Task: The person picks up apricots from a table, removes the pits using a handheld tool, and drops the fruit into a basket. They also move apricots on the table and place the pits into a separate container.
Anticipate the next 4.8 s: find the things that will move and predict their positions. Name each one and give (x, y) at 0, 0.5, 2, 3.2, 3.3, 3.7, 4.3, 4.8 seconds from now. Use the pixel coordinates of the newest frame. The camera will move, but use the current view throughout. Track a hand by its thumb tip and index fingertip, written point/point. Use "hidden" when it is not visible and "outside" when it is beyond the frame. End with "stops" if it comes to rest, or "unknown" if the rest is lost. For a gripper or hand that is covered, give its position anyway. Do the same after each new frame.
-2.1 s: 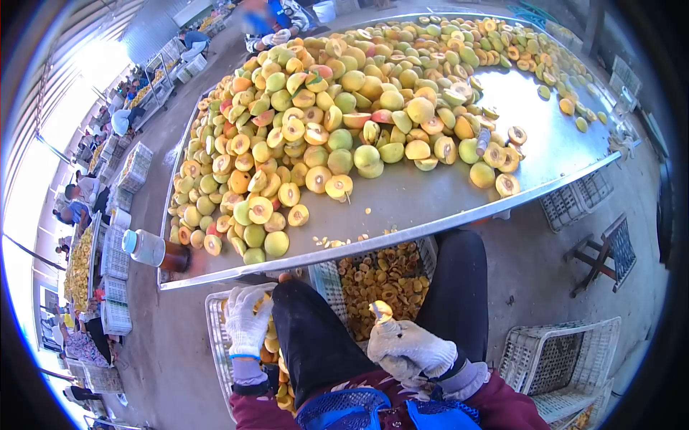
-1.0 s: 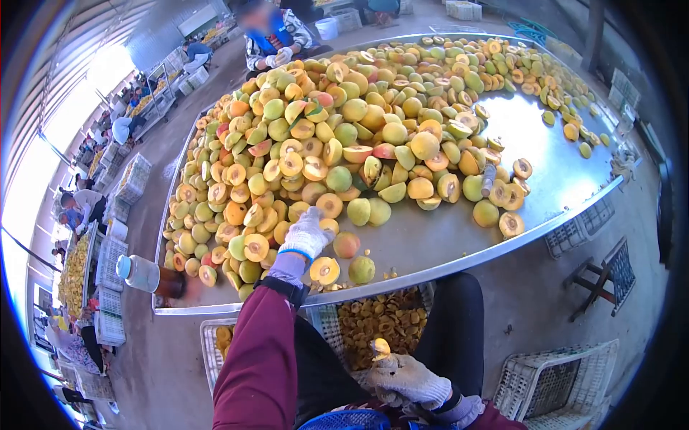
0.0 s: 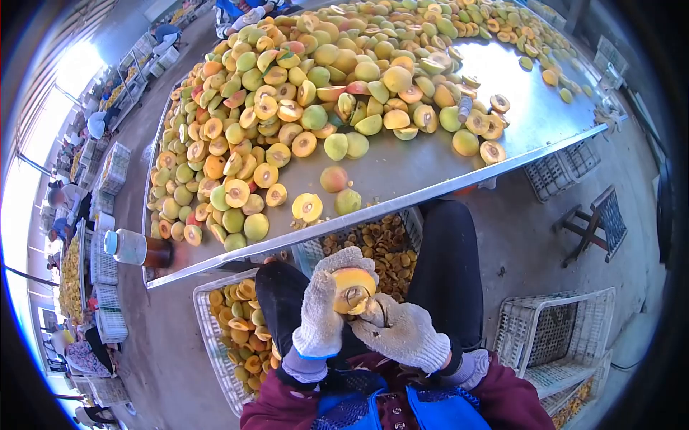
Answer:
metal pitting tool: (368, 306) (375, 302) (391, 330) (380, 304) (373, 303) (367, 299) (368, 295) (364, 304)
orange-yellow apricot half: (352, 290) (362, 293) hidden (260, 296) hidden hidden hidden hidden
red-blushed apricot half: (334, 178) (334, 178) (334, 178) (334, 178) (334, 178) (334, 178) (320, 179) (335, 277)
left hand: (320, 276)/(353, 254) (333, 288)/(356, 250) (386, 289)/(399, 282) (243, 282)/(254, 275) (241, 304)/(242, 297) (322, 208)/(316, 192) (316, 174)/(328, 163) (314, 260)/(339, 244)
right hand: (355, 326)/(368, 308) (364, 333)/(370, 325) (386, 361)/(377, 363) (379, 342)/(377, 349) (370, 339)/(371, 345) (361, 331)/(367, 338) (361, 322)/(362, 320) (353, 325)/(364, 313)

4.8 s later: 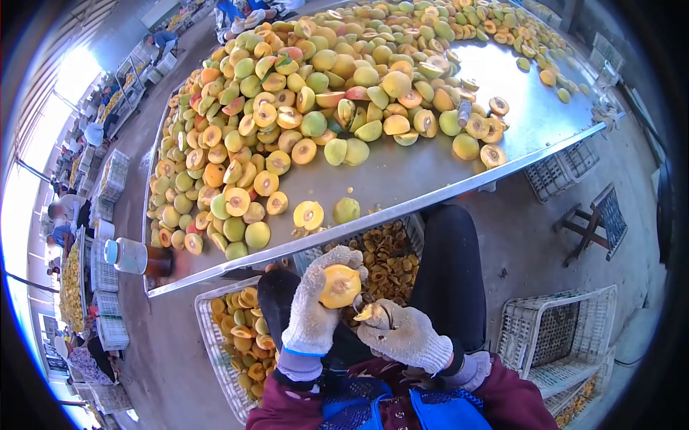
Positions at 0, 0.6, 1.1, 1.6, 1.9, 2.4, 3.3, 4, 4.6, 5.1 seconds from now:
metal pitting tool: (368, 312) (370, 333) (368, 353) (369, 308) (384, 294) (385, 287) (397, 319) (381, 315) (363, 308) (369, 313)
red-blushed apricot half: (339, 286) (365, 314) (340, 303) hidden hidden hidden hidden hidden hidden hidden
green-skinned apricot half: (347, 211) (347, 211) (347, 211) (347, 211) (340, 200) (371, 257) (401, 297) (272, 297) hidden hidden
small orange apricot half: (277, 203) (277, 203) (277, 203) (277, 203) (277, 203) (277, 203) (277, 203) (277, 203) (286, 200) (330, 283)
left hand: (317, 269)/(342, 252) (346, 292)/(366, 279) (310, 277)/(344, 276) (340, 236)/(341, 222) (343, 204)/(339, 186) (349, 233)/(377, 231) (396, 285)/(408, 273) (271, 281)/(273, 281) (288, 202)/(272, 194) (344, 295)/(332, 268)
right hand: (357, 332)/(368, 320) (356, 356)/(358, 359) (382, 380)/(378, 383) (369, 340)/(374, 347) (377, 323)/(382, 326) (375, 307)/(377, 309) (393, 348)/(392, 353) (380, 351)/(387, 356) (362, 340)/(372, 343) (361, 334)/(367, 322)

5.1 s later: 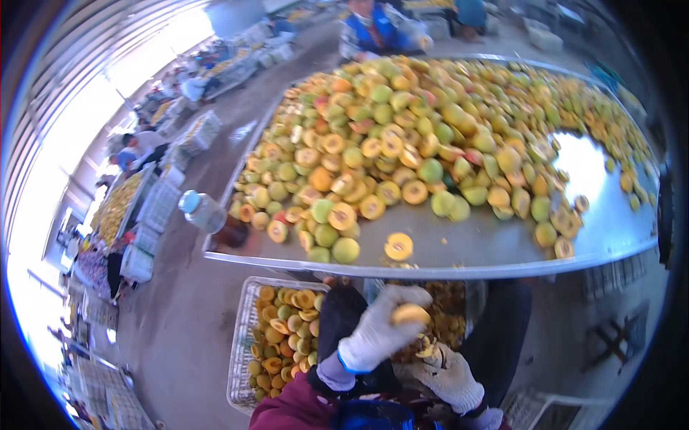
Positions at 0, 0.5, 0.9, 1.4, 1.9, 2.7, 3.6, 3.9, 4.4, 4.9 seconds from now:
metal pitting tool: (428, 350) (425, 357) (424, 364) (436, 371) (441, 375) (433, 347) (430, 349) (428, 351) (431, 358) (458, 345)
small orange apricot half: (410, 315) (424, 337) (433, 346) (438, 362) hidden hidden hidden hidden hidden hidden
yellow apricot half: (342, 216) (342, 216) (342, 216) (342, 216) (342, 216) hidden (416, 315) (433, 332) (451, 334) (433, 338)
left hand: (421, 328)/(420, 303) (417, 312)/(435, 317) (440, 323)/(443, 332) (452, 342)/(452, 335) (456, 374)/(463, 354) (379, 232)/(374, 205) (419, 313)/(416, 296) (419, 319)/(428, 306) (438, 331)/(443, 313) (437, 350)/(437, 318)
right hand: (415, 366)/(422, 358) (411, 368)/(425, 358) (412, 376)/(418, 372) (416, 389)/(422, 396) (432, 402)/(425, 404) (421, 374)/(426, 378) (418, 361)/(424, 354) (414, 360)/(424, 356) (413, 373)/(416, 371) (437, 359)/(437, 353)

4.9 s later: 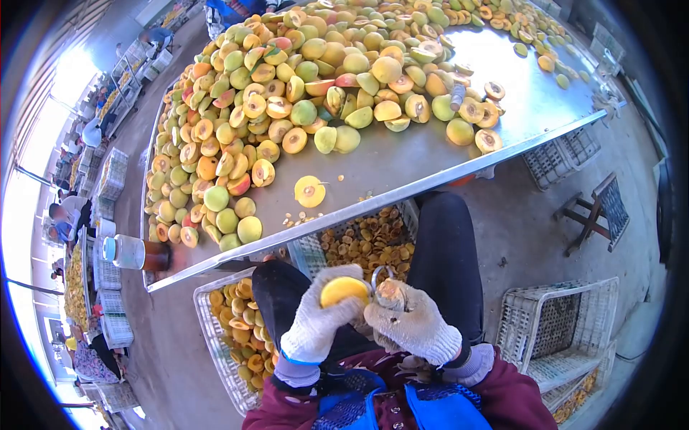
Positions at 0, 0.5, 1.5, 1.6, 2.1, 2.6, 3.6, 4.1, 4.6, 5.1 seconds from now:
metal pitting tool: (386, 288) (361, 310) (363, 315) (363, 317) (364, 311) (366, 310) (386, 325) (386, 334) (375, 314) (363, 298)
yellow apricot half: (344, 292) (340, 295) (348, 306) (347, 308) (349, 295) (348, 299) hidden hidden (287, 286) hidden
left hand: (360, 302)/(350, 266) (315, 285)/(340, 258) (323, 298)/(350, 266) (320, 297)/(349, 267) (340, 307)/(341, 262) (327, 294)/(344, 264) (400, 301)/(403, 281) (398, 305)/(407, 284) (260, 266)/(281, 260) (308, 192)/(290, 168)
right hand: (365, 312)/(367, 304) (346, 326)/(356, 314) (354, 335)/(361, 319) (353, 337)/(360, 322) (354, 332)/(359, 330) (352, 329)/(362, 319) (381, 350)/(377, 353) (393, 361)/(378, 367) (370, 354)/(373, 357) (354, 328)/(365, 327)

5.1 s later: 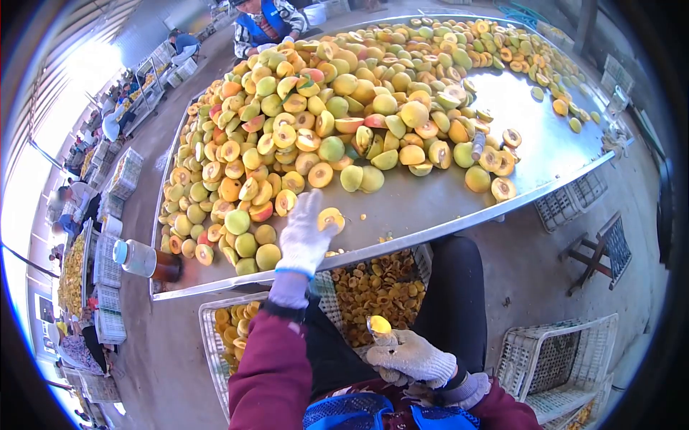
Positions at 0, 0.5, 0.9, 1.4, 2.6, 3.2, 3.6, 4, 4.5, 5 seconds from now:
metal pitting tool: (380, 333) (376, 331) (373, 338) (376, 348) (394, 358) (392, 368) (389, 376) (369, 379) (363, 355) (363, 341)
bright yellow apricot half: (331, 221) (362, 309) (347, 315) (364, 339) (383, 342) (392, 355) (399, 364) (372, 337) hidden hidden
orange-yellow apricot half: (285, 202) (285, 202) (285, 202) (285, 202) (285, 202) (285, 202) (285, 202) (285, 202) (285, 202) (292, 183)
left hand: (332, 228)/(317, 203) (364, 310)/(363, 273) (332, 305)/(350, 284) (341, 340)/(353, 302) (384, 353)/(389, 322) (398, 368)/(413, 351) (392, 359)/(410, 342) (348, 314)/(377, 307) (252, 334)/(242, 323) (288, 207)/(290, 182)
right hand: (369, 359)/(380, 359) (366, 347)/(379, 339) (361, 361)/(374, 346) (361, 366)/(371, 355) (375, 378)/(383, 392) (387, 401)/(377, 405) (384, 398)/(380, 407) (369, 399)/(369, 404) (356, 382)/(365, 384) (357, 365)/(366, 366)

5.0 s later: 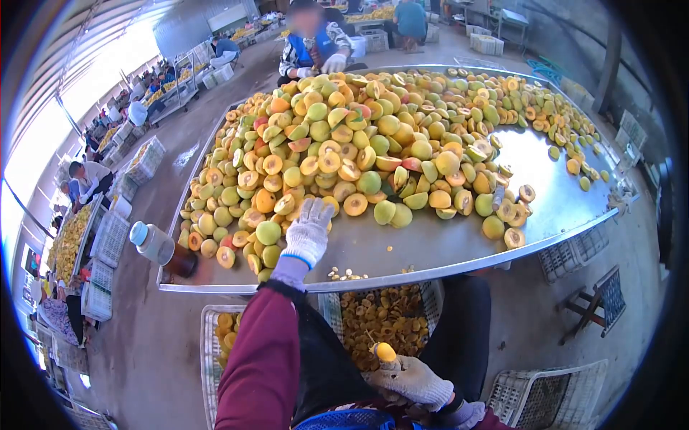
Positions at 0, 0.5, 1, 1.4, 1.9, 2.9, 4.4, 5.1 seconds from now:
metal pitting tool: (383, 356) (386, 345) (392, 353) (411, 344) (394, 354) (389, 365) (413, 375) hidden
orange-yellow apricot half: (329, 206) (344, 247) (380, 302) (391, 335) (380, 337) (388, 341) (404, 349) (403, 367)
left hand: (323, 228)/(330, 205) (355, 259)/(344, 239) (396, 309)/(382, 292) (385, 329)/(387, 308) (366, 325)/(379, 310) (375, 327)/(388, 318) (425, 348)/(422, 328) (431, 371)/(432, 343)
right hand: (375, 377)/(382, 380) (379, 363)/(389, 360) (382, 365)/(396, 356) (393, 359)/(400, 350) (382, 370)/(393, 359) (381, 370)/(392, 357) (414, 396)/(399, 400) (419, 402)/(404, 409)

